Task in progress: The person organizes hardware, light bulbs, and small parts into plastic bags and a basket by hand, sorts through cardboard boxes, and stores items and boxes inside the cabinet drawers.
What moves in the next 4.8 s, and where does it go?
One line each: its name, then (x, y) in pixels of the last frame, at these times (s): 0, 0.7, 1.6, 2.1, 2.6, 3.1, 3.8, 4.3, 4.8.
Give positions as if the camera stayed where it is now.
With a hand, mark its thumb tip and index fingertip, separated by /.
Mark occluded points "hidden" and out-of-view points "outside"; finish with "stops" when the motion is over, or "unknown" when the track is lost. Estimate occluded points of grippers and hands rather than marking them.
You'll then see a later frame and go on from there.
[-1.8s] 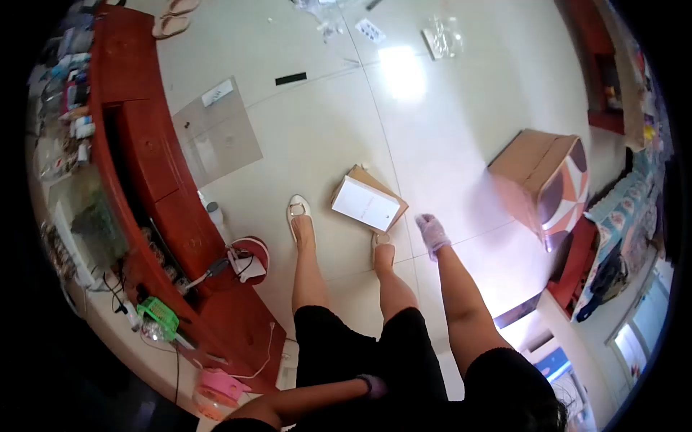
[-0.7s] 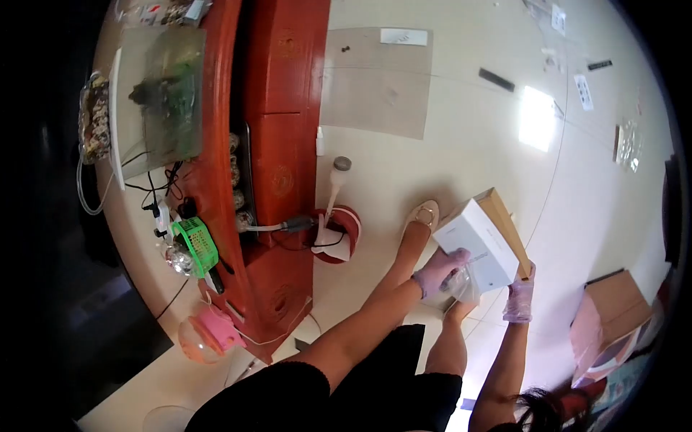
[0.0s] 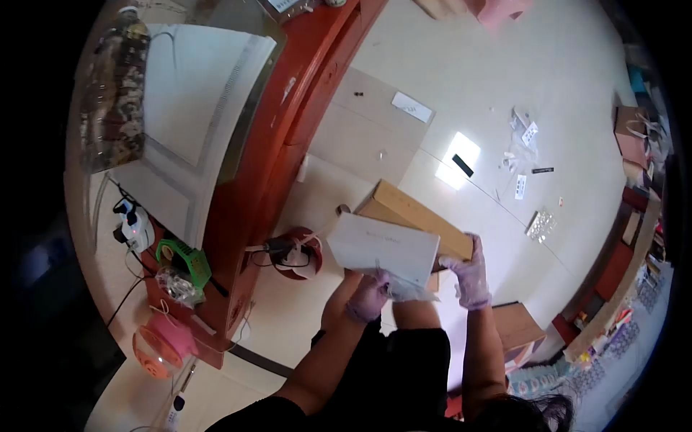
white cardboard box: (384, 248) (372, 186) (301, 96) (260, 93) (259, 75) (256, 48) (263, 52) (251, 39) (254, 26)
plain flat brown box: (416, 219) (387, 86) (341, 58) (319, 39) (297, 37) (303, 30) stops
clear plastic bag of hardware: (408, 289) (404, 248) (329, 129) (287, 135) (291, 109) (294, 120) (319, 93) (278, 94) (287, 72)
left hand: (382, 275)/(386, 259) (376, 210)/(371, 200) (294, 94)/(292, 93) (261, 100)/(262, 110) (283, 73)/(257, 75) (267, 78)/(263, 78) (285, 62)/(277, 60) (274, 55)/(257, 56) (280, 26)/(264, 38)
right hand: (442, 261)/(457, 238) (433, 85)/(426, 87) (357, 48)/(364, 16) (349, 29)/(344, 20) (329, 40)/(322, 35) (295, 76)/(285, 70) (300, 42)/(291, 34) (302, 57)/(292, 50) (328, 56)/(323, 48)

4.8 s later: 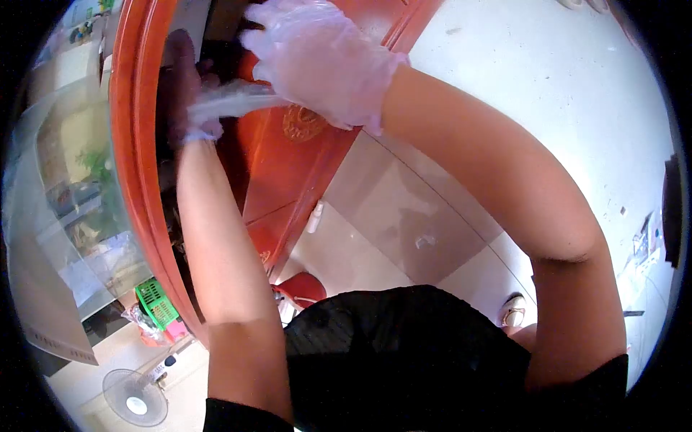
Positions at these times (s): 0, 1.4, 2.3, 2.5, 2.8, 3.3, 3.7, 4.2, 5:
clear plastic bag of hardware: (232, 102) (287, 218) (341, 229) (345, 210) (355, 158) (363, 168) (470, 212) (302, 43) (319, 58)
red wooden drawer: (303, 123) (303, 123) (303, 123) (303, 123) (303, 123) (306, 128) (315, 174) (304, 182) (303, 187)
left hand: (179, 36)/(191, 51) (200, 148)/(215, 144) (240, 241)/(267, 207) (248, 234)/(271, 189) (250, 225)/(266, 193) (248, 247)/(266, 231) (341, 267)/(318, 227) stops
right hand: (273, 74)/(258, 57) (251, 152)/(236, 105) (301, 195)/(288, 215) (311, 169)/(294, 183) (304, 138)/(307, 144) (318, 158)/(325, 153) (347, 261)/(326, 190) (188, 35)/outside (236, 54)/(245, 23)

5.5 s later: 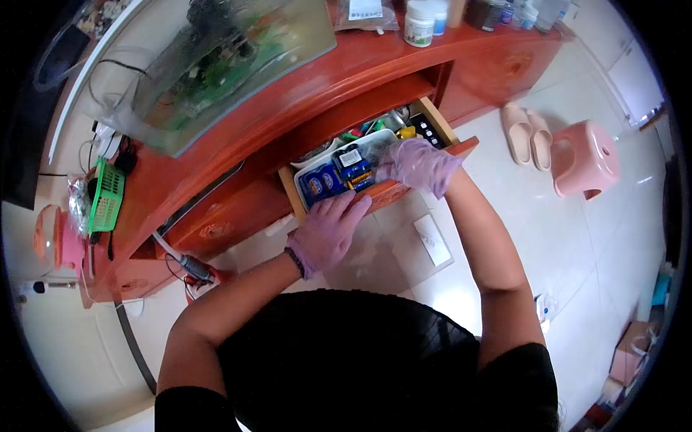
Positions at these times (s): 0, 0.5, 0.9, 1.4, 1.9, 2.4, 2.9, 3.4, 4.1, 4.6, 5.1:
printed brown box with blue label: hidden (286, 416) (286, 416) (285, 400) (242, 387) (173, 354) (450, 253) (433, 184) (328, 68) (346, 55) hidden
red wooden drawer: (373, 167) (354, 173) (375, 167) (362, 171) (368, 174) (378, 172) stops
left hand: (352, 229)/(363, 198) (170, 324)/(163, 315) (322, 422)/(310, 430) (319, 406)/(294, 395) (285, 390)/(258, 387) (200, 381)/(141, 328) (375, 285)/(450, 218) (374, 279)/(378, 236) (307, 67)/(316, 65) (340, 56)/(333, 43) (337, 108)/(327, 91)
right hand: (387, 165)/(387, 160) (409, 176)/(400, 151) (418, 159)/(414, 147) (418, 173)/(415, 164) (412, 184)/(409, 168) (419, 266)/(407, 253) (467, 255)/(452, 217) (474, 164)/(454, 155) (461, 148)/(458, 126) (451, 172)/(436, 168) (474, 274)/(459, 272)

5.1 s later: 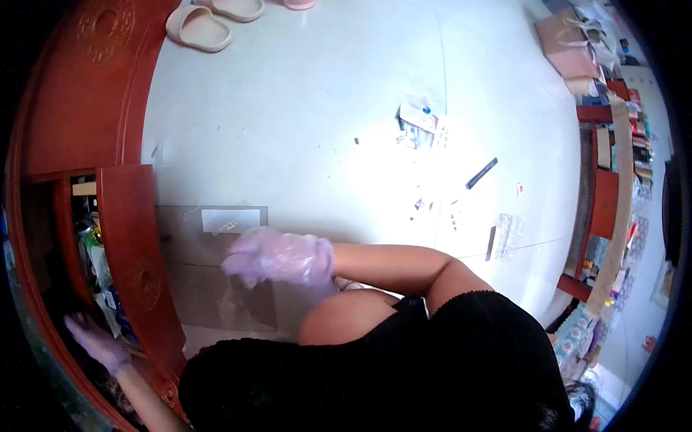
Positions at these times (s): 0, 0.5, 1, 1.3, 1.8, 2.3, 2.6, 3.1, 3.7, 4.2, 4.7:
red wooden drawer: (124, 270) (124, 270) (124, 270) (124, 270) (124, 270) (124, 270) (124, 270) (124, 270) (124, 270) (133, 266) (124, 249)
clear plastic blister tray: (505, 237) (505, 237) (511, 229) (496, 171) (466, 132) stops
narrow black printed strip: (481, 173) (481, 173) (481, 173) (471, 152) (435, 109) stops
white rectangular card: (230, 220) (230, 220) (230, 220) (230, 220) (230, 220) (229, 227) (228, 213) (298, 177) (299, 188) stops
left hand: (72, 322)/(65, 309) (263, 386)/(249, 370) (270, 389)/(256, 372) (273, 396)/(262, 377) (288, 410)/(279, 382) (210, 415)/(195, 388) (277, 407)/(269, 381) (290, 413)/(285, 388) (262, 403)/(255, 389) (163, 316)/(156, 301) (185, 350)/(180, 345)
right hand: (239, 277)/(239, 275) (444, 221)/(445, 216) (478, 235)/(489, 231) (459, 193)/(474, 184) (294, 284)/(291, 277) (257, 240)/(236, 220) (248, 222)/(240, 203) (284, 189)/(276, 155) (237, 320)/(231, 310) (366, 218)/(339, 197) (287, 275)/(272, 252)

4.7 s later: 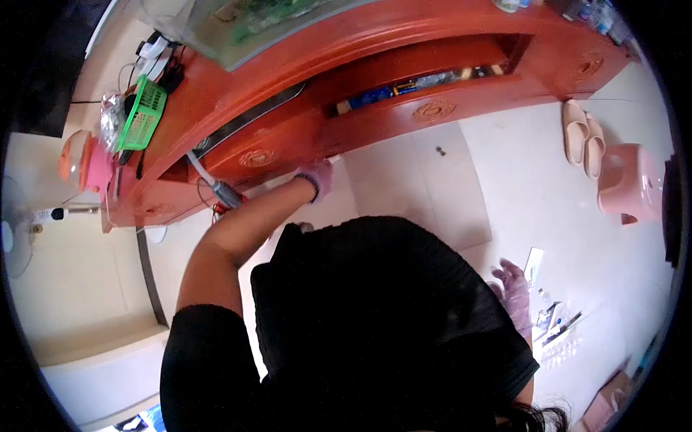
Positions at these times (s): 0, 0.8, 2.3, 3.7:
red wooden drawer: (427, 103) (423, 106) (439, 121) (446, 116)
small white bottle: (333, 160) (379, 180) hidden (490, 68)
left hand: (325, 176)/(324, 168) (372, 193)/(379, 173) (484, 91)/(492, 85) (472, 78)/(486, 70)
right hand: (494, 282)/(503, 264) (450, 107)/(446, 82) (457, 147)/(461, 144) (443, 112)/(445, 119)

